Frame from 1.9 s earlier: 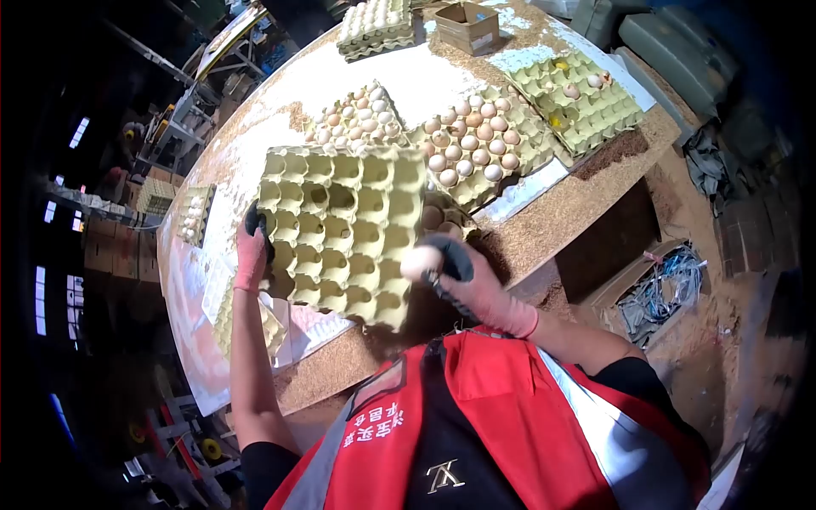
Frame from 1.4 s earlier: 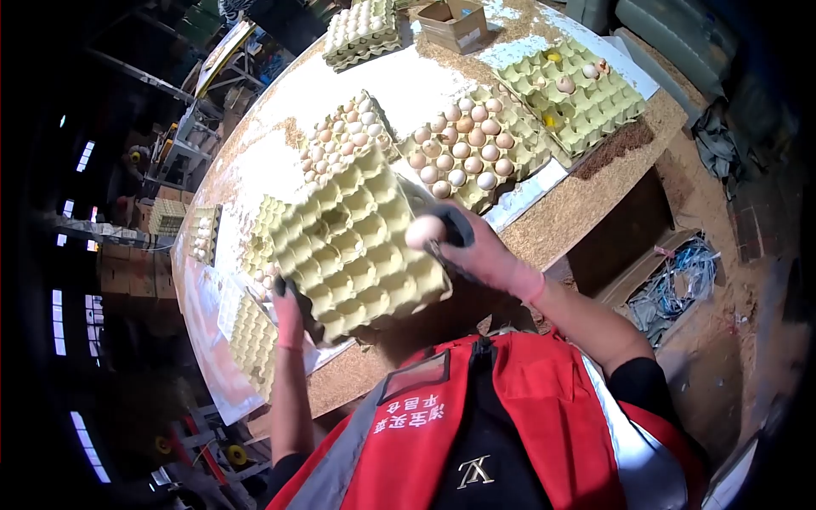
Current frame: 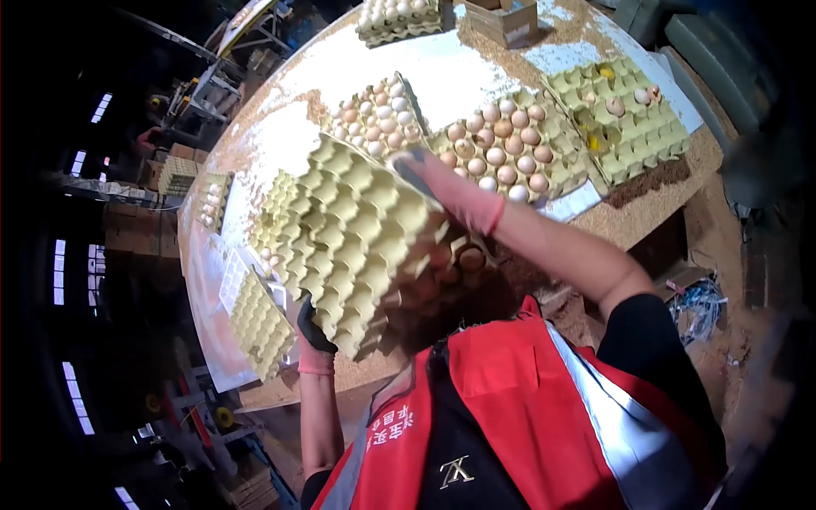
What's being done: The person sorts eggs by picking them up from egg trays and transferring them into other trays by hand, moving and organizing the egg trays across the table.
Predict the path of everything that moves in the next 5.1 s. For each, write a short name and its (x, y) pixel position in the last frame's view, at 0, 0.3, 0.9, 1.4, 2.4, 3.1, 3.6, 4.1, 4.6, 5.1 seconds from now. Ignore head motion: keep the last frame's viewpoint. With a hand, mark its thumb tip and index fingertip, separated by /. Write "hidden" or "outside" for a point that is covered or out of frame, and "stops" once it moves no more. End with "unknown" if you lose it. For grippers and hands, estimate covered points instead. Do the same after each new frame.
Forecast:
stained green egg tray: (357, 242) (351, 242) (358, 261) (366, 272) (348, 237) (367, 240) (348, 245) (393, 254) (383, 257) (376, 261)
green tray filled with large eggs: (431, 265) (436, 252) (441, 234) (435, 227) (404, 279) (486, 212) stops
empty green egg tray: (261, 324) (261, 324) (261, 324) (261, 324) (261, 324) (261, 324) (261, 324) (261, 324) (261, 324) (251, 337)
pale brown egg: (400, 162) (393, 150) (381, 133) (371, 119) hidden hidden (487, 208) (461, 174) hidden hidden
left hand: (312, 298)/(326, 281) (333, 310)/(328, 292) (405, 340)/(379, 319) (364, 350)/(397, 351) (320, 316)/(301, 290) (320, 314)/(334, 299) (292, 308)/(288, 294) (340, 314)/(323, 303) (350, 320)/(326, 304) (241, 345)/(227, 335)
right hand: (396, 158)/(397, 160) (383, 158)/(368, 156) (327, 168)/(315, 177) (368, 107)/(364, 123) (433, 226)/(436, 231) (470, 238)/(465, 230) (468, 189)/(454, 186) (442, 152)/(421, 149) (367, 251)/(343, 232) (370, 227)/(342, 192)

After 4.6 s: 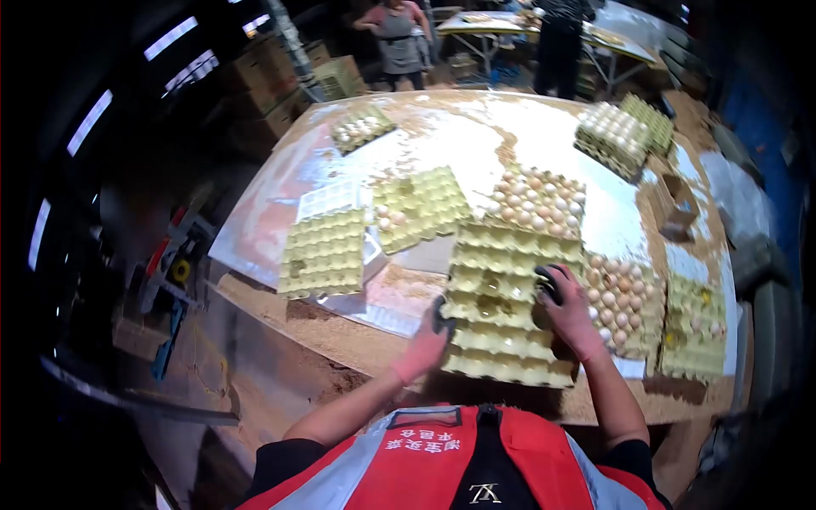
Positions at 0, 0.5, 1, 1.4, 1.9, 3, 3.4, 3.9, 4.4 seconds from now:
empty green egg tray: (323, 254) (324, 257) (340, 263) (314, 248) stops
partly filled green egg tray: (362, 129) (362, 129) (362, 129) (361, 129) (351, 143) (347, 216) (370, 236) (372, 235) (408, 208)
pair of brown eggs: hidden hidden hidden (356, 132) (356, 132) (368, 226) (559, 197) (602, 243) (650, 364)
left hand: (448, 325)/(436, 298) (318, 256)/(311, 235) (297, 207)/(298, 198) (344, 146)/(341, 152) (330, 151)/(330, 147) (299, 241)/(305, 238) (312, 263)/(312, 259) (304, 257)/(307, 250) (337, 254)/(327, 243)
right hand: (543, 295)/(542, 269) (540, 279)/(547, 242) (351, 187)/(344, 171) (365, 171)/(361, 160) (365, 164)/(365, 153) (305, 186)/(319, 169) (503, 139)/(486, 144) (576, 192)/(568, 190) (652, 346)/(650, 346)

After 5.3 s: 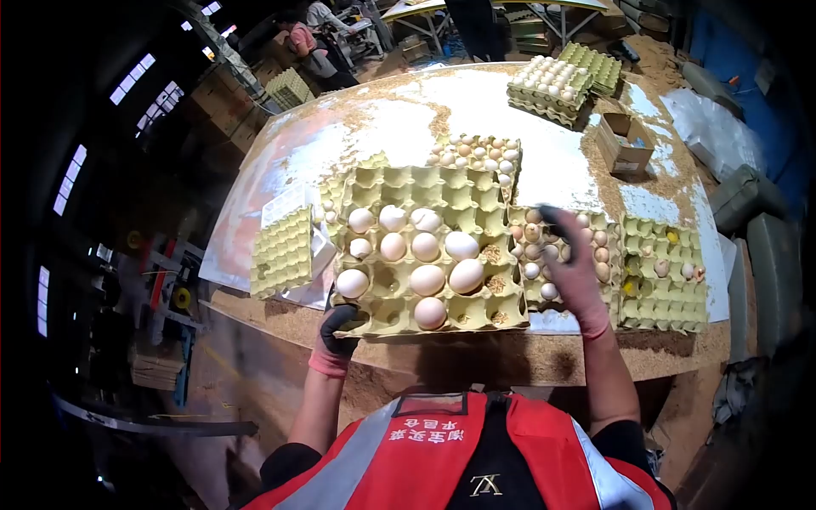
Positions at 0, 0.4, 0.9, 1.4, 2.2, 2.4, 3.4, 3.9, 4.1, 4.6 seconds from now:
partly filled green egg tray: (428, 251) (433, 254) (439, 255) (439, 255) (439, 255) (439, 255) (439, 255) (431, 252) (422, 247) (271, 238)
handful of white and pale eggs: (464, 260) (450, 280) (466, 258) (413, 281) (596, 252) (670, 267) (557, 284) (516, 281) (511, 272) (294, 220)
pair of pale eggs: (428, 296) (428, 296) (427, 299) (440, 278) (466, 231) (578, 278) (404, 341) (329, 302) (321, 306) (225, 303)
left hand: (356, 321)/(351, 311) (356, 302)/(361, 280) (410, 344)/(424, 322) (396, 262)/(398, 235) (483, 203)/(509, 212) (602, 258)/(602, 262) (386, 323)/(410, 311) (308, 280)/(331, 289) (298, 290)/(321, 297) (215, 293)/(226, 291)
right hand: (538, 246)/(542, 210) (455, 308)/(452, 271) (449, 272)/(462, 244) (411, 309)/(418, 284) (606, 234)/(589, 230) (668, 261)/(670, 257) (560, 265)/(541, 266) (522, 272)/(522, 256) (518, 270)/(521, 249) (287, 223)/(294, 214)

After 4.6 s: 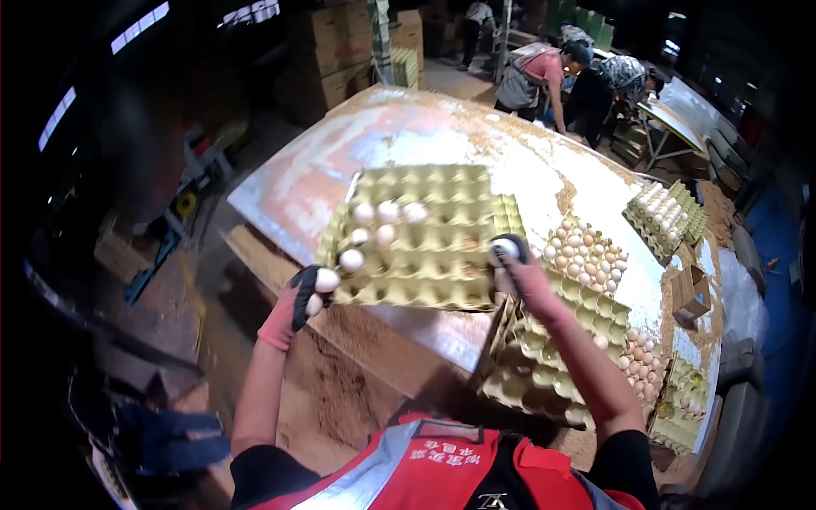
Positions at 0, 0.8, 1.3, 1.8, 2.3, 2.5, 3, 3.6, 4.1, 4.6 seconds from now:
stained green egg tray: (561, 351) (561, 351) (561, 351) (570, 356) (545, 355) (547, 355) (546, 363) stops
partly filled green egg tray: (414, 237) (376, 239) stops
handful of white and pale eggs: (504, 252) (538, 365) (593, 329) (607, 333) hidden hidden hidden hidden hidden hidden
pair of pale eggs: (320, 289) (374, 292) (479, 310) (580, 322) (547, 322) stops
left hand: (316, 273)/(330, 276) (376, 293)/(385, 279) (569, 348)/(580, 327) (580, 308)/(589, 275) (500, 306)/(509, 304) (505, 313)/(504, 302) (581, 244)/(575, 234) (574, 250)/(557, 255) (598, 264)/(596, 255) (604, 254)/(599, 247)
right hand: (498, 251)/(498, 242) (524, 371)/(531, 353) (601, 307)/(611, 300) (638, 330)/(643, 318) (610, 335)/(623, 320) (618, 333)/(627, 321) (623, 285)/(622, 289) (619, 270)/(617, 268) (612, 280)/(610, 269) (633, 255)/(629, 257)

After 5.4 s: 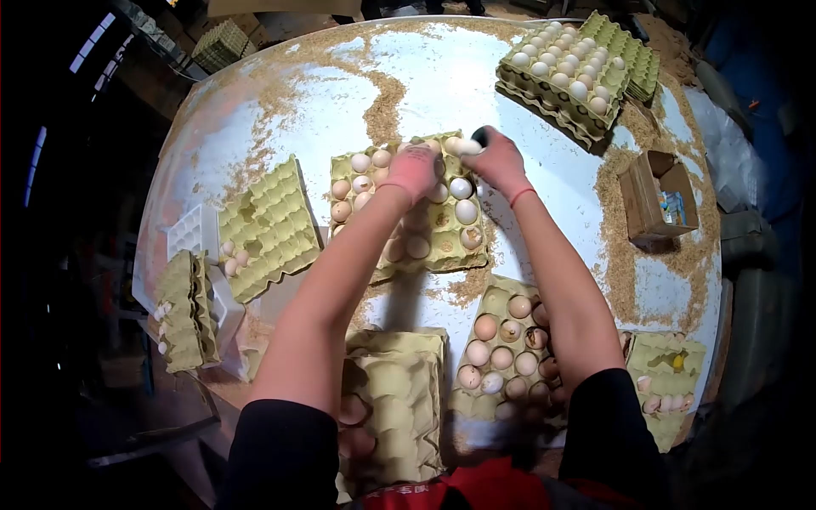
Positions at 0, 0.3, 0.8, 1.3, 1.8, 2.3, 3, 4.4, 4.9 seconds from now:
pair of brown eggs: (427, 153) (388, 171) (281, 231) (274, 428) (233, 403) (264, 390) hidden hidden hidden
handful of cream and brown eggs: (469, 148) (475, 155) (488, 172) (345, 377) (263, 371) (319, 390) hidden hidden hidden
handful of white eggs: hidden hidden hidden hidden hidden hidden (456, 191) (475, 233) (552, 437)
yolk-stained egg: hidden hidden hidden hidden hidden hidden hidden (400, 143) (545, 318)
left hand: (438, 165)/(436, 152) (440, 171)/(440, 151) (250, 208)/(306, 201) (284, 447)/(265, 422) (232, 430)/(213, 403) (244, 341)/(236, 318) (375, 212)/(375, 199) (390, 135)/(399, 136) (534, 334)/(563, 316)
right hand: (469, 157)/(476, 140) (464, 151)/(456, 129) (494, 143)/(464, 153) (340, 433)/(312, 400) (236, 387)/(228, 365) (410, 303)/(413, 286) (456, 201)/(455, 182) (474, 231)/(464, 212) (564, 434)/(553, 409)

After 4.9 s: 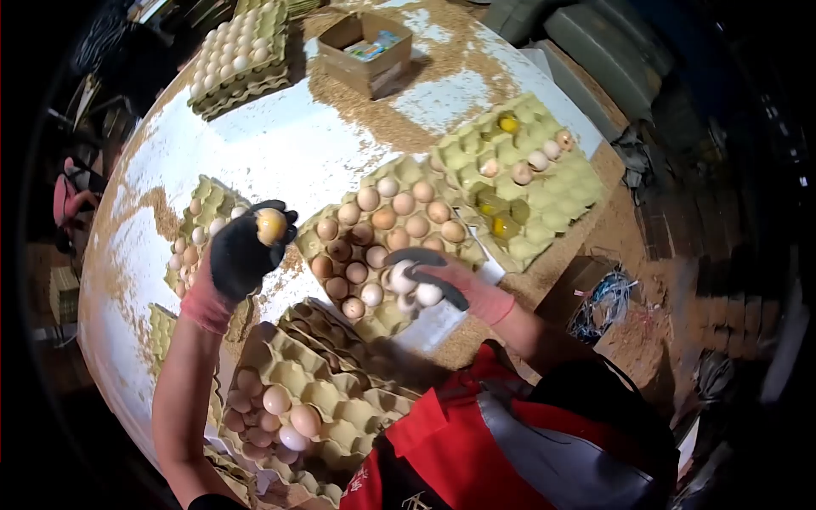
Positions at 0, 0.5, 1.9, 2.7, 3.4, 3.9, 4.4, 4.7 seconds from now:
handful of white eggs: (414, 286) (574, 218) hidden hidden hidden hidden hidden hidden
yolk-stained egg: (269, 226) (501, 205) hidden hidden hidden hidden hidden hidden
small white egg: hidden hidden (163, 276) (188, 257) (222, 234) (233, 256) (266, 232) (347, 224)
left hand: (275, 242)/(283, 211) (509, 226)/(505, 210) (189, 355)/(189, 346) (186, 411)/(182, 408) (172, 413)/(175, 410) (192, 413)/(177, 405) (178, 404)/(173, 398) (178, 406)/(176, 402)
right hand: (416, 274)/(390, 266) (582, 203)/(570, 190) (175, 286)/(173, 278) (177, 288)/(170, 274) (202, 223)/(200, 230) (214, 245)/(211, 250) (247, 215)/(240, 219) (327, 202)/(312, 203)

